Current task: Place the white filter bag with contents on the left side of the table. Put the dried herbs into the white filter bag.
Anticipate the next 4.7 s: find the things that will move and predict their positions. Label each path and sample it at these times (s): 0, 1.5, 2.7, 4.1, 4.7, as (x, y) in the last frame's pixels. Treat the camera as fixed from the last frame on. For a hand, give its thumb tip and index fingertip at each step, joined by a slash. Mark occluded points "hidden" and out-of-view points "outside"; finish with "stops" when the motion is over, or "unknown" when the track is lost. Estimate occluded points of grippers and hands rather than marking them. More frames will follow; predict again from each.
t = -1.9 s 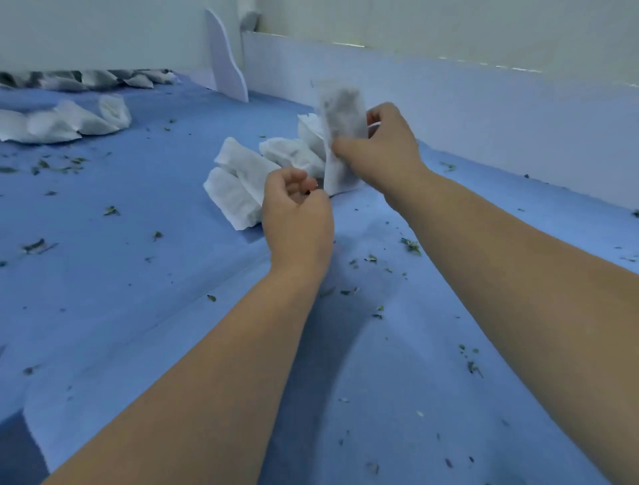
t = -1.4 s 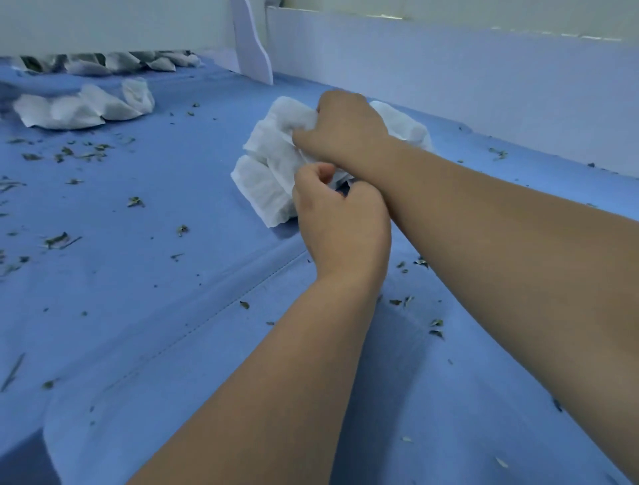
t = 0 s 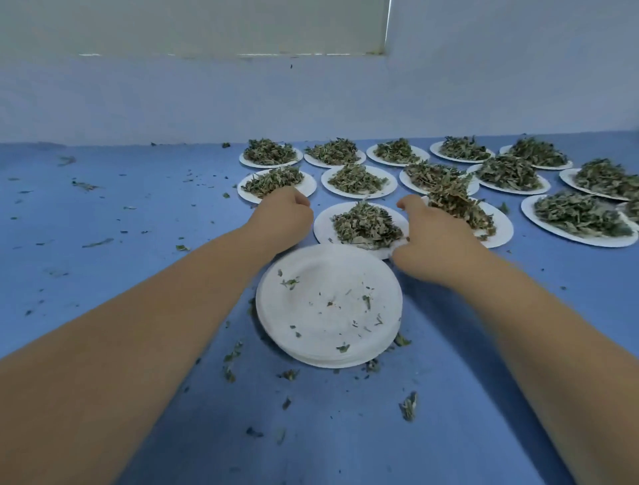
white paper plate: (360, 231) (354, 210) (339, 297) stops
bunch of dried herbs: (365, 224) (361, 202) (345, 291) stops
left hand: (301, 216)/(310, 214) (292, 192)/(296, 187) (244, 261)/(248, 258) outside outside
right hand: (398, 249)/(396, 211) (386, 235)/(407, 178) (404, 264)/(410, 240) outside outside

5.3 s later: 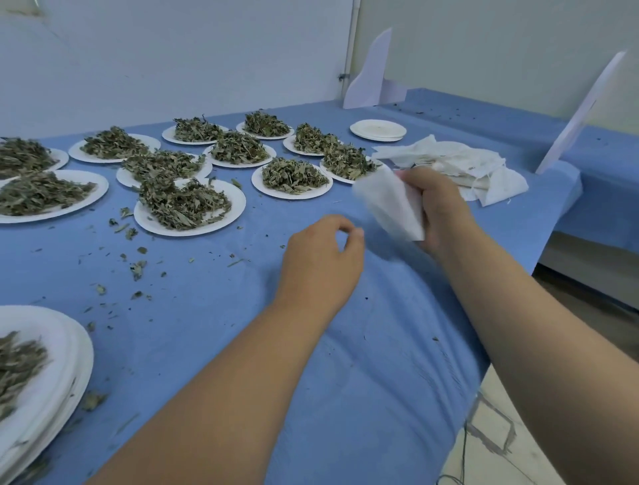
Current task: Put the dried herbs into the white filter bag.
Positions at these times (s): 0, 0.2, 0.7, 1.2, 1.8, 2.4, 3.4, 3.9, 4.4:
white drawstring filter bag: (391, 203) (345, 185) (308, 217) outside outside outside outside outside outside
bunch of dried herbs: (18, 370) (18, 370) (18, 370) (18, 370) (18, 370) (18, 370) (18, 370) (18, 370) outside
left hand: (356, 227)/(354, 231) (349, 188)/(316, 183) (274, 206)/(280, 218) outside outside outside outside outside outside
right hand: (393, 176)/(394, 176) (350, 171)/(357, 173) (323, 188)/(335, 179) (14, 280)/outside outside outside outside unknown

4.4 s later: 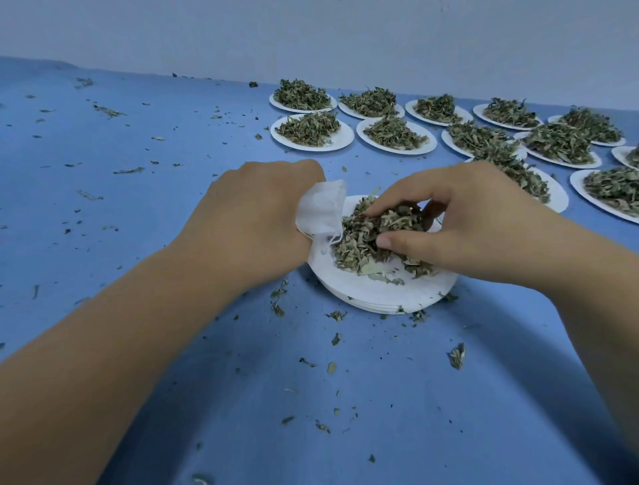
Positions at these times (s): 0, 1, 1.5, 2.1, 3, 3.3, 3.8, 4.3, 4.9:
white drawstring filter bag: (321, 210) (348, 207) (344, 199) (348, 218) (283, 205) (291, 209) (302, 192) (311, 206) (334, 208)
bunch of dried herbs: (374, 240) (384, 260) (384, 260) (384, 260) (384, 260) (384, 260) (384, 260) (351, 241) (379, 196)
left hand: (304, 217)/(306, 205) (334, 210)/(324, 207) (328, 209)/(320, 203) (351, 218)/(355, 203) (309, 236)/(291, 203) (311, 235)/(298, 217) (300, 211)/(316, 165) (310, 225)/(317, 188) (311, 223)/(329, 191)
right hand: (378, 239)/(366, 217) (375, 212)/(355, 188) (374, 213)/(354, 213) (391, 237)/(350, 232) (318, 222)/(303, 204) (308, 234)/(298, 209) (368, 243)/(360, 197) (327, 259)/(322, 220) (345, 214)/(355, 198)

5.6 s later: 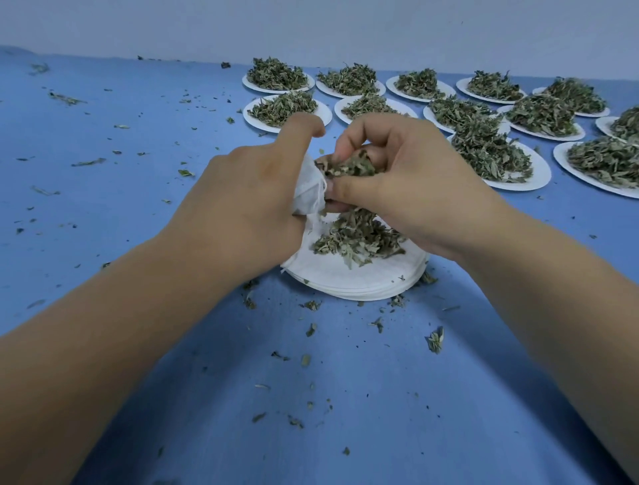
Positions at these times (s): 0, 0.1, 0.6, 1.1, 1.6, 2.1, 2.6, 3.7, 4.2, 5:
white drawstring filter bag: (310, 188) (311, 189) (317, 198) (321, 210) (322, 161) (327, 161) (306, 175) (272, 174) (296, 173) (288, 178)
bunch of dried herbs: (347, 166) (348, 170) (349, 190) (364, 249) stops
left hand: (279, 211)/(313, 134) (287, 212)/(317, 137) (303, 216)/(331, 145) (320, 222)/(375, 114) (316, 180)/(299, 172) (324, 175)/(317, 184) (303, 156)/(297, 167) (267, 182)/(254, 187) (277, 190)/(271, 184) (288, 162)/(243, 175)
right hand: (328, 189)/(337, 169) (322, 196)/(329, 182) (339, 202)/(321, 190) (322, 211)/(310, 159) (322, 169)/(332, 158) (336, 176)/(342, 166) (312, 181)/(314, 168) (271, 189)/(277, 186) (333, 188)/(319, 175) (288, 191)/(279, 177)

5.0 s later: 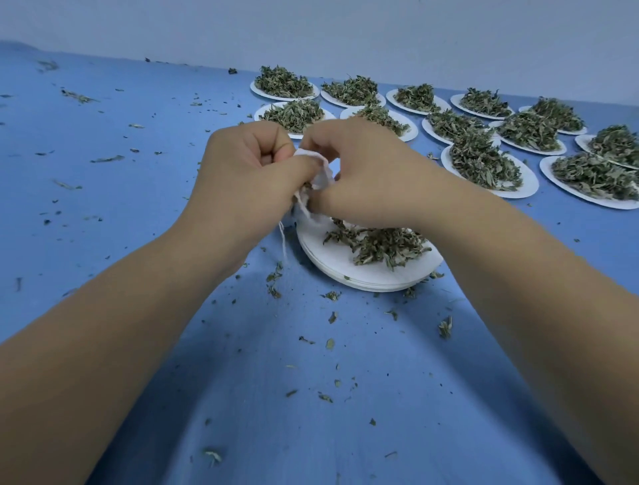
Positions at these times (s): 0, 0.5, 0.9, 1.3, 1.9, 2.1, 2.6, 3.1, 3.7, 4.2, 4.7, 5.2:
white drawstring filter bag: (315, 178) (313, 203) (308, 193) (304, 167) (312, 185) (307, 185) (307, 188) (312, 182) (309, 177) (332, 206) (332, 199) (321, 203)
bunch of dried herbs: (379, 244) (379, 244) (379, 244) (379, 244) (362, 246) (353, 255) (388, 268) (421, 141) (338, 143) (365, 204) (392, 222) (372, 251)
left hand: (316, 163)/(278, 173) (314, 179)/(284, 184) (311, 136)/(286, 172) (353, 224)/(305, 67) (318, 205)/(311, 171) (308, 205)/(302, 179) (303, 207)/(300, 183) (307, 197)/(303, 170) (333, 192)/(322, 150) (373, 231)/(337, 153) (384, 235)/(337, 165) (354, 228)/(332, 180)
right hand: (312, 190)/(304, 177) (311, 181)/(304, 167) (319, 165)/(327, 173) (304, 151)/(305, 161) (338, 261)/(330, 213) (330, 268)/(327, 240) (356, 237)/(372, 262) (400, 106)/(437, 126) (343, 114)/(326, 109) (349, 156)/(353, 153) (390, 174)/(372, 181) (342, 255)/(353, 243)

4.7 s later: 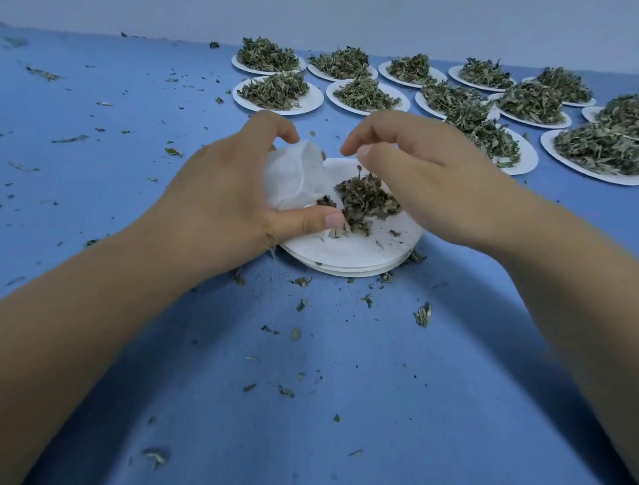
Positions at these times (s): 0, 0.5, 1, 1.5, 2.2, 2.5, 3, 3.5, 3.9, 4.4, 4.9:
white drawstring filter bag: (295, 175) (287, 180) (291, 178) (279, 176) (265, 173) (268, 184) (292, 175) (317, 199) (314, 193) (308, 186) (309, 171)
bunch of dried herbs: (363, 200) (340, 232) (365, 162) (331, 142) (328, 128) (320, 148) (335, 163) (330, 176) (327, 176) (324, 182) hidden
left hand: (350, 214)/(304, 136) (324, 207)/(300, 154) (296, 201)/(289, 175) (306, 185)/(293, 171) (315, 192)/(254, 127) (287, 198)/(256, 148) (291, 188)/(292, 190) (307, 201)/(313, 203) (306, 206)/(315, 206) (301, 194)/(304, 192) (302, 189)/(303, 191)
right hand: (363, 146)/(345, 155) (307, 237)/(327, 224) (319, 165)/(329, 185) (290, 178)/(291, 174) (289, 154)/(284, 149) (283, 174)/(278, 177) (346, 157)/(317, 159) (325, 206)/(315, 178) (342, 192)/(312, 178) (338, 196)/(318, 201) (329, 174)/(326, 159)

